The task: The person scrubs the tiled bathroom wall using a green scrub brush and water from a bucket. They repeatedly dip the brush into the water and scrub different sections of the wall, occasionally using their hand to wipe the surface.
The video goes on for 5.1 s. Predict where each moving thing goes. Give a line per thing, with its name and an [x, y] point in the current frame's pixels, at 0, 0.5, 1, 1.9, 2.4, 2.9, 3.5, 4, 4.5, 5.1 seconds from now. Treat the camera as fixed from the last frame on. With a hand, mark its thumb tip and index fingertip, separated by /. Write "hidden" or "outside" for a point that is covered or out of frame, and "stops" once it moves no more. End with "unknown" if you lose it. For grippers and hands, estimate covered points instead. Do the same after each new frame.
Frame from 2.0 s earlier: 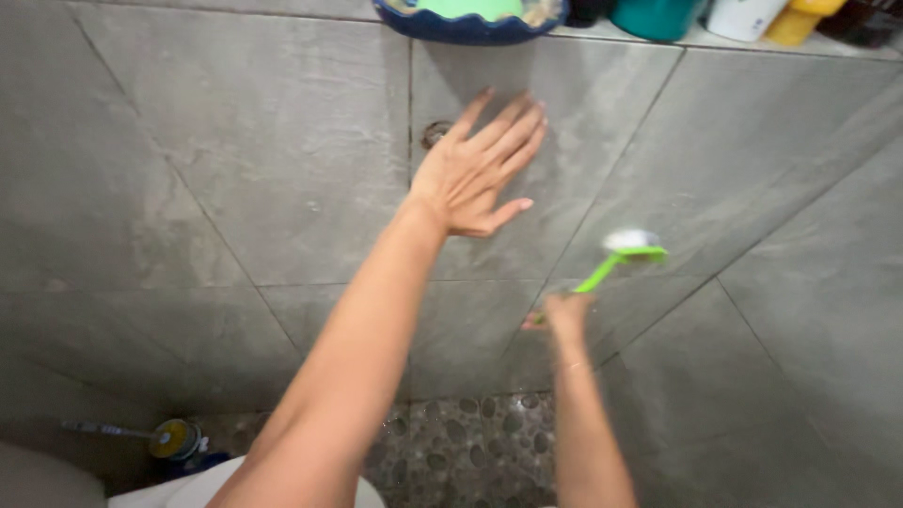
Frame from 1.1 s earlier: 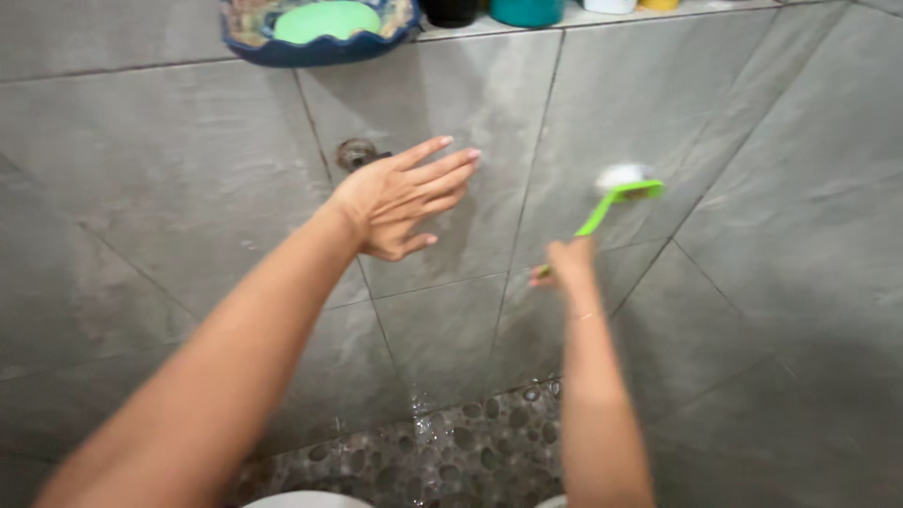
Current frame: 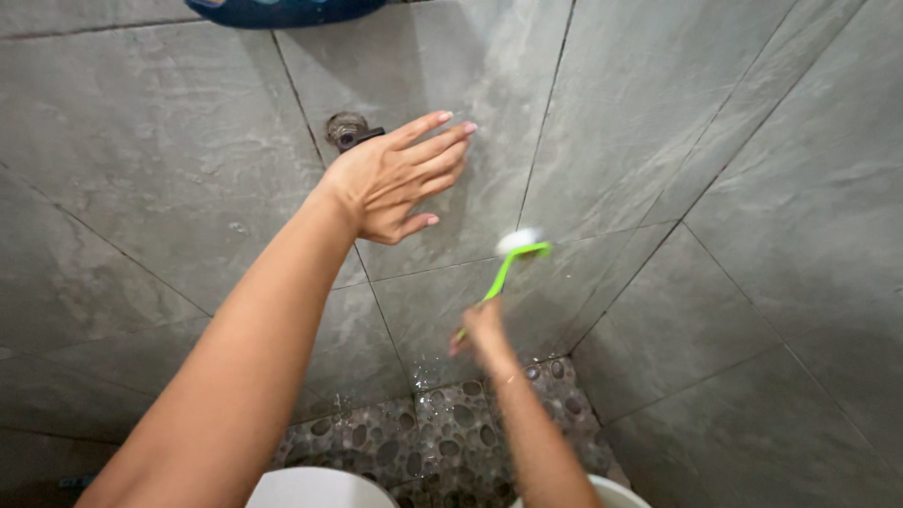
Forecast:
green scrub brush: [501, 277] [489, 286] [483, 295] [588, 212] [604, 202] [629, 189] [568, 205] [548, 208] [539, 200] [568, 236]
left hand: [435, 219]/[453, 154] [439, 218]/[472, 153] [450, 214]/[479, 142] [449, 209]/[472, 135] [450, 206]/[470, 133] [452, 207]/[469, 132] [448, 202]/[468, 123] [440, 209]/[455, 124] [445, 213]/[456, 129] [448, 204]/[461, 120]
right hand: [491, 302]/[494, 297] [482, 310]/[485, 308] [475, 323]/[480, 317] [542, 258]/[567, 248] [551, 250]/[578, 238] [572, 246]/[603, 227] [554, 232]/[550, 248] [546, 229]/[536, 252] [523, 251]/[541, 244] [558, 274]/[578, 255]

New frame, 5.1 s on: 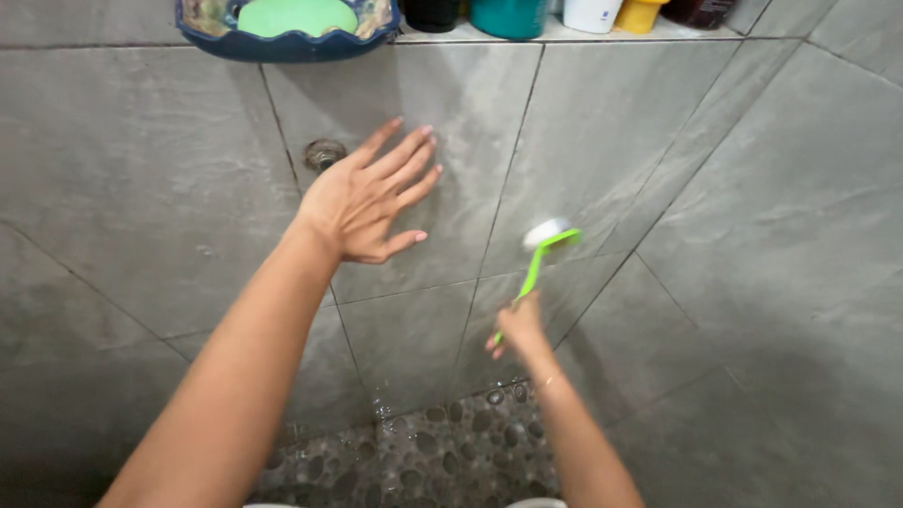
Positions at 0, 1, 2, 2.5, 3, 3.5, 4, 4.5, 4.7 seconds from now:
green scrub brush: [533, 270] [532, 269] [500, 310] [480, 319] [548, 299] [557, 289] [579, 260] [634, 201] [522, 258]
left hand: [424, 236]/[439, 161] [428, 241]/[447, 169] [434, 244]/[433, 189] [437, 240]/[432, 190] [438, 237]/[441, 181] [433, 234]/[437, 181] stops
right hand: [523, 305]/[542, 288] [517, 305]/[533, 280] [484, 332]/[488, 330] [469, 340]/[470, 336] [523, 328]/[531, 320] [541, 319]/[544, 314] [549, 298]/[554, 289] [581, 250]/[589, 239] [507, 302]/[525, 283]

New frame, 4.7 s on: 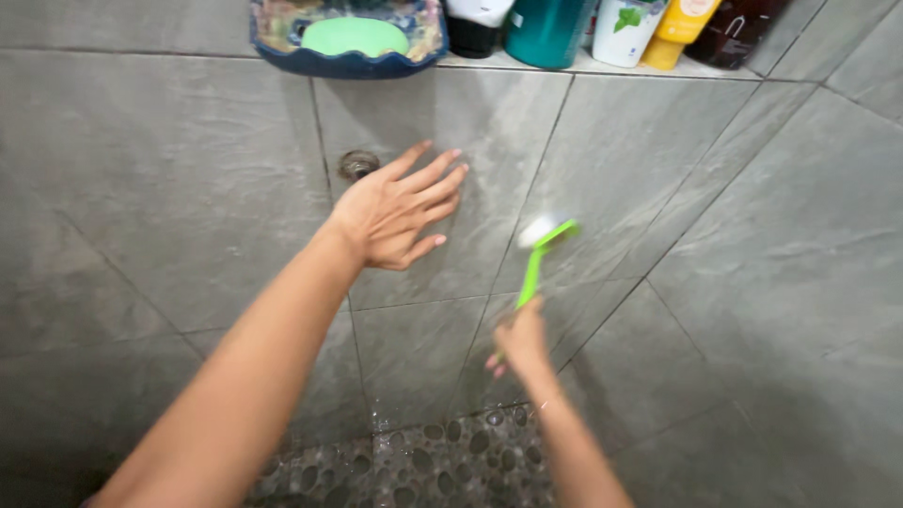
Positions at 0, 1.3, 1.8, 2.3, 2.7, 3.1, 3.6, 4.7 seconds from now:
green scrub brush: [533, 271] [448, 298] [319, 338] [318, 266] [313, 250] [337, 264] [329, 246] [278, 313]
left hand: [441, 242]/[451, 193] [422, 353]/[413, 333] [354, 363]/[366, 369] [303, 313]/[306, 316] [303, 300]/[305, 304] [327, 314]/[328, 323] [325, 308]/[331, 313] [279, 345]/[290, 361]
right hand: [517, 313]/[536, 296] [437, 340]/[463, 328] [356, 424]/[393, 343] [336, 127]/[353, 104] [336, 124]/[346, 112] [331, 127]/[341, 115] [325, 129]/[334, 118] [322, 138]/[331, 123]

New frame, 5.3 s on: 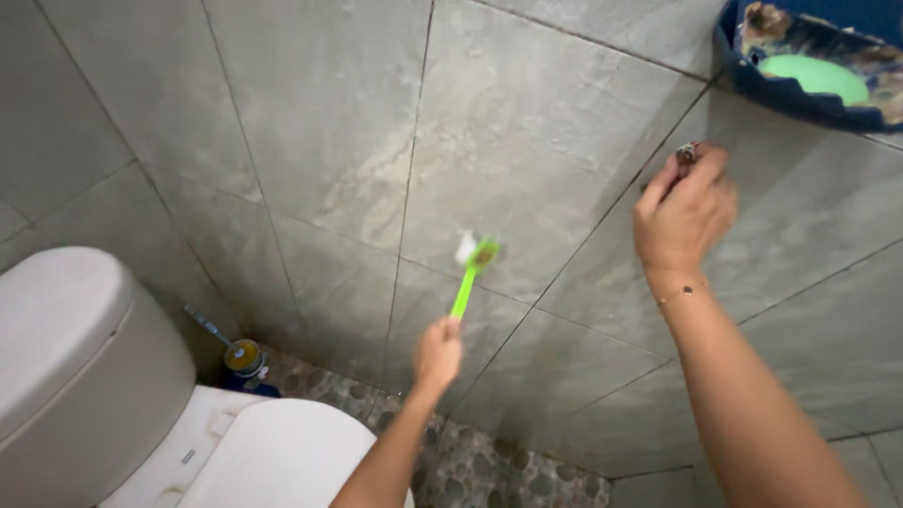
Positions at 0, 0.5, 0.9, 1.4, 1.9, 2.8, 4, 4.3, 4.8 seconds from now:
green scrub brush: [466, 289] [485, 237] [445, 297] [415, 249] [407, 238] [405, 268] [317, 234] [407, 274] [425, 313]
left hand: [459, 311]/[461, 320] [472, 272]/[474, 285] [443, 309]/[448, 323] [414, 269]/[430, 287] [405, 257]/[424, 278] [389, 276]/[413, 300] [330, 252]/[356, 267] [400, 292]/[424, 314] [422, 323]/[439, 343]
right hand: [672, 159]/[689, 150] [658, 159]/[679, 155] [657, 159]/[679, 159] [657, 164]/[675, 161] [657, 166]/[673, 163] [652, 164]/[671, 161] [659, 175]/[675, 171] [657, 176]/[672, 172] [659, 183]/[670, 177]

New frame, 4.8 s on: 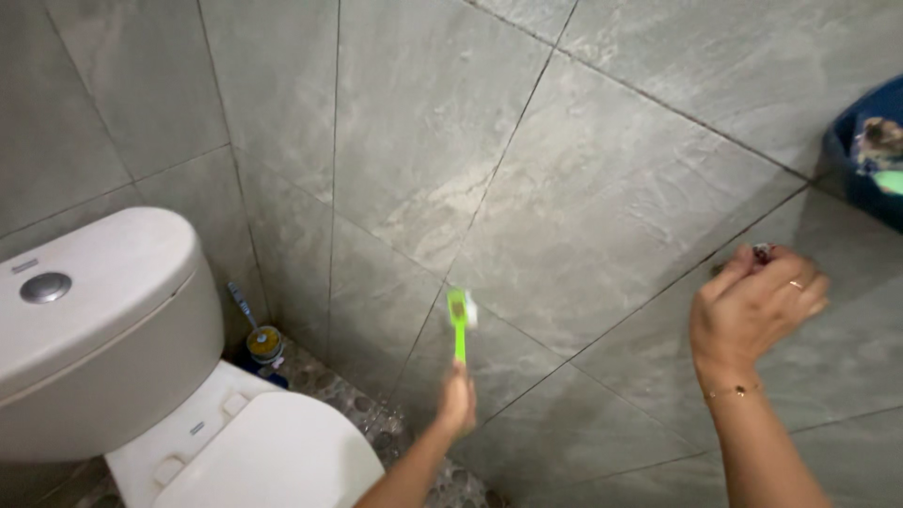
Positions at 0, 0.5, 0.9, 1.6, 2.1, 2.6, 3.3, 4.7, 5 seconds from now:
green scrub brush: [460, 339] [471, 302] [514, 341] [571, 285] [573, 249] [562, 295] [545, 392] outside outside
left hand: [454, 348]/[468, 372] [471, 320]/[492, 349] [505, 348]/[517, 381] [545, 318]/[536, 333] [548, 293]/[544, 310] [531, 331]/[522, 346] [527, 405]/[515, 414] outside outside
right hand: [748, 266]/[763, 263] [747, 264]/[761, 260] [742, 262]/[757, 259] [745, 255]/[764, 259] [749, 254]/[772, 256] [753, 249]/[776, 253] outside outside outside

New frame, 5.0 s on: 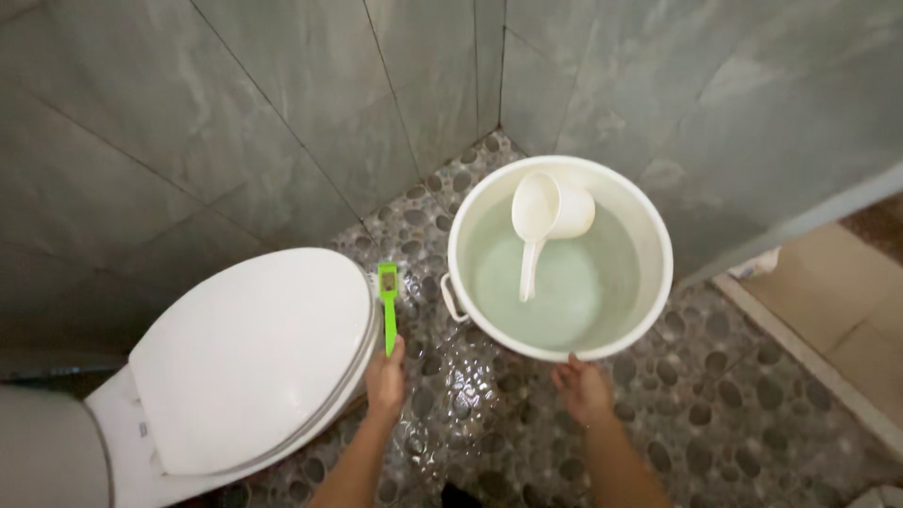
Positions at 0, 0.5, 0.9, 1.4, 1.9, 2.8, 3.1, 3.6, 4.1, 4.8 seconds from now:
green scrub brush: [389, 316] [390, 346] [394, 348] [411, 361] [405, 295] outside outside outside outside outside
white plastic bucket: [560, 260] [567, 257] [570, 269] [568, 336] [623, 404] hidden hidden hidden hidden hidden
left hand: [397, 341]/[401, 365] [397, 365]/[404, 391] [401, 370]/[408, 398] [418, 381]/[427, 410] [403, 318]/[420, 350] outside/[230, 7] outside outside outside outside
right hand: [571, 359]/[570, 355] [585, 335]/[573, 335] [600, 351]/[589, 355] [625, 429]/[611, 434] [632, 423]/[622, 425] [309, 44]/[313, 88] outside/[210, 12] outside outside outside

